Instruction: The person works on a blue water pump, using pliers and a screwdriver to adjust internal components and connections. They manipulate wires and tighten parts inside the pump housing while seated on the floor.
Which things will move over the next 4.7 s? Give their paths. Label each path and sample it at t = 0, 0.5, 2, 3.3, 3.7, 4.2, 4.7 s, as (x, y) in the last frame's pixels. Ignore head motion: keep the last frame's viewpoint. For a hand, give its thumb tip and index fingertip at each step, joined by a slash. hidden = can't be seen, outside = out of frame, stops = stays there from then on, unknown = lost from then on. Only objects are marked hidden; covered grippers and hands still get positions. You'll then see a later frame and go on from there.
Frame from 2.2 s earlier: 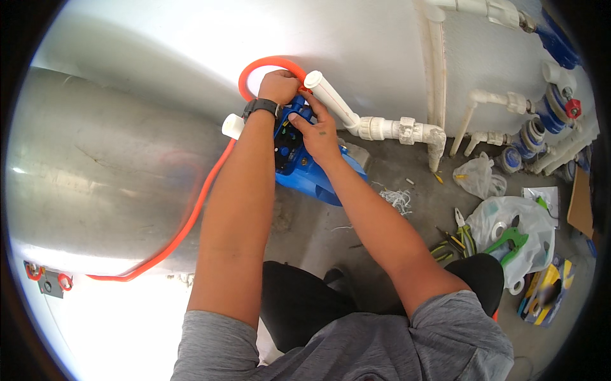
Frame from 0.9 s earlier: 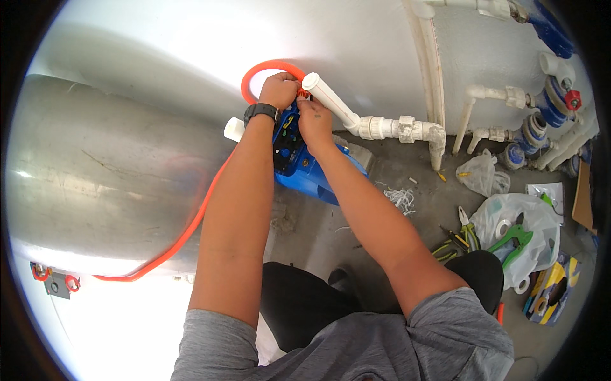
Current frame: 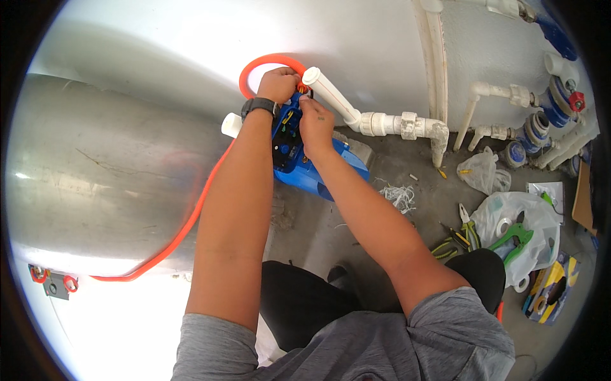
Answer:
long orange corrugated conduit: (203, 194) (195, 216) (237, 161) (212, 192) (217, 191) (214, 188) (212, 192)
green-handled needle-nose pliers: (443, 250) (443, 250) (443, 250) (430, 257) (488, 226) (488, 223) (473, 227)
left hand: (297, 78)/(296, 77) (296, 79)/(298, 77) (276, 101)/(280, 103) (314, 96)/(312, 93) (318, 84)/(314, 81) (322, 89)/(310, 94) (320, 89)/(302, 81)
right hand: (299, 96)/(297, 97) (303, 93)/(299, 100) (303, 134)/(308, 123) (440, 251)/(444, 243) (488, 248)/(506, 233) (483, 237)/(498, 244) (461, 150)/(473, 133)

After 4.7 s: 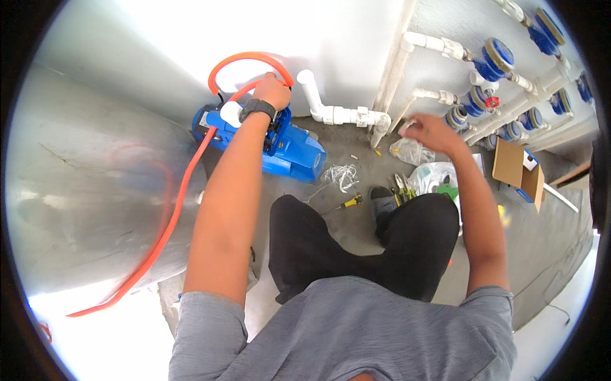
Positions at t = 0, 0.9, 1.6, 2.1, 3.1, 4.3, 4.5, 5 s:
long orange corrugated conduit: (184, 186) (183, 192) (192, 176) (190, 177) (185, 194) (185, 191) (184, 192) (162, 248)
left hand: (292, 86)/(272, 78) (281, 89)/(270, 84) (279, 91)/(265, 75) (286, 92)/(269, 82) (284, 93)/(270, 94) (285, 93)/(282, 94) (281, 88)/(271, 82) (283, 97)/(271, 93)
right hand: (404, 133)/(410, 122) (299, 155)/(315, 164) (298, 149)/(315, 161) stops

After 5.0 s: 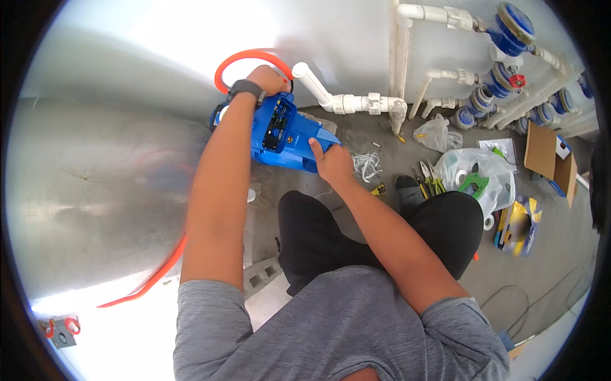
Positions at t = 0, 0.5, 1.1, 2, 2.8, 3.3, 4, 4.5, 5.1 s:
long orange corrugated conduit: (181, 245) (206, 185) (209, 188) (208, 188) (204, 190) (202, 191) (200, 193) (185, 236) (173, 259)
left hand: (288, 90)/(278, 87) (273, 80)/(271, 80) (282, 80)/(278, 83) (285, 74)/(282, 83) (280, 76)/(281, 80) (278, 78)/(279, 82) (277, 77)/(273, 85) (280, 77)/(280, 81) (280, 84)/(279, 84)
right hand: (312, 142)/(330, 157) (288, 87)/(289, 97) (286, 86)/(292, 97) (284, 90)/(284, 98) (282, 90)/(283, 99) (279, 89)/(284, 94) (280, 88)/(283, 97) (290, 97)/(289, 105) (294, 105)/(294, 110)

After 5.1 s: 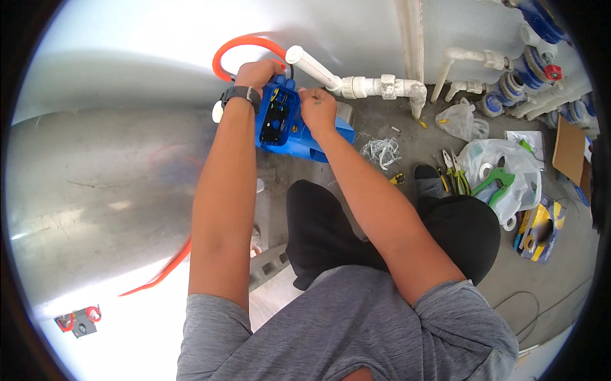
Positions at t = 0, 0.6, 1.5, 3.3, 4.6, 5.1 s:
long orange corrugated conduit: (185, 250) (221, 147) (213, 182) stops
yellow and black screwdriver: (395, 179) (395, 179) hidden (406, 143) (361, 111) (361, 114)
small black plastic cable clamp: hidden hidden (272, 239) (302, 134) (293, 95) (291, 96)
left hand: (282, 68)/(280, 69) (280, 64)/(251, 57) (283, 259)/(282, 258) (311, 144)/(304, 132) (301, 100)/(292, 93) (301, 101)/(290, 96)
right hand: (300, 90)/(301, 95) (290, 70)/(287, 70) (351, 77)/(354, 76) (430, 148)/(419, 137) (384, 116)/(384, 101) (382, 118)/(384, 105)

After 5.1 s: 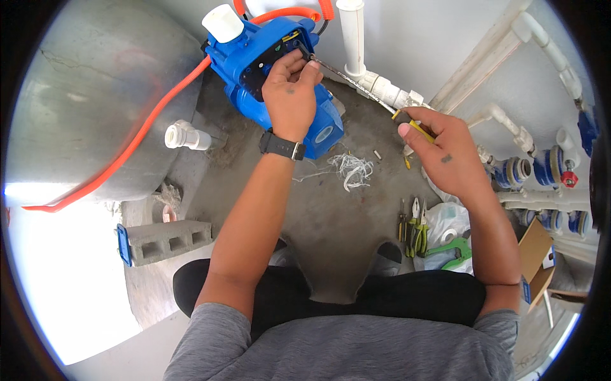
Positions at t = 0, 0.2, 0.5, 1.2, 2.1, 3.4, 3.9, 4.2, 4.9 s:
yellow and black screwdriver: (389, 110) (391, 109) (389, 107) (389, 108) (399, 106) (385, 93) stops
small black plastic cable clamp: (305, 52) (309, 52) (311, 53) (310, 55) (315, 46) (305, 43) stops
left hand: (313, 64)/(303, 54) (316, 65)/(305, 53) (317, 65)/(307, 50) (316, 59)/(313, 49) (314, 50)/(309, 45) (310, 48)/(313, 44) (310, 49)/(316, 43) stops
right hand: (403, 130)/(408, 118) (406, 129)/(409, 118) (401, 125)/(400, 118) (405, 130)/(407, 117) (414, 131)/(415, 117) (393, 115)/(401, 106) (393, 115)/(400, 105) (392, 115)/(399, 106) (393, 116)/(407, 109)

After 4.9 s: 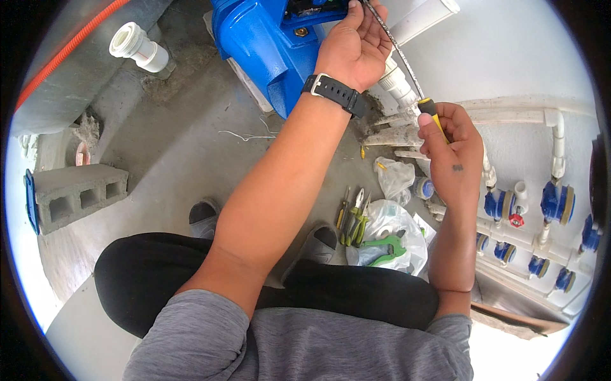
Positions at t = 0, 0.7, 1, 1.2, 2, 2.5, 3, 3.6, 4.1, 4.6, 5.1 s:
yellow and black screwdriver: (420, 92) (422, 93) (423, 94) (422, 97) (420, 95) (420, 94) (412, 99) (395, 90) (396, 89) (413, 88) (416, 87)
small black plastic cable clamp: outside outside outside hidden hidden hidden (355, 2) outside outside outside outside
left hand: (352, 5)/(361, 8) (356, 5)/(365, 6) (358, 7)/(365, 7) (358, 4)/(364, 6) (354, 5)/(361, 7) (353, 3)/(362, 4) (349, 6)/(356, 9) (337, 3)/(344, 6) outside/(343, 4) outside/(346, 3) outside/(350, 3)
right hand: (421, 116)/(429, 114) (424, 113)/(429, 118) (424, 109)/(435, 115) (416, 117)/(427, 119) (421, 111)/(421, 121) (424, 111)/(424, 119) (422, 98)/(417, 123) (403, 103)/(394, 112) (407, 102)/(388, 121) (414, 103)/(431, 103) (412, 104)/(430, 106)

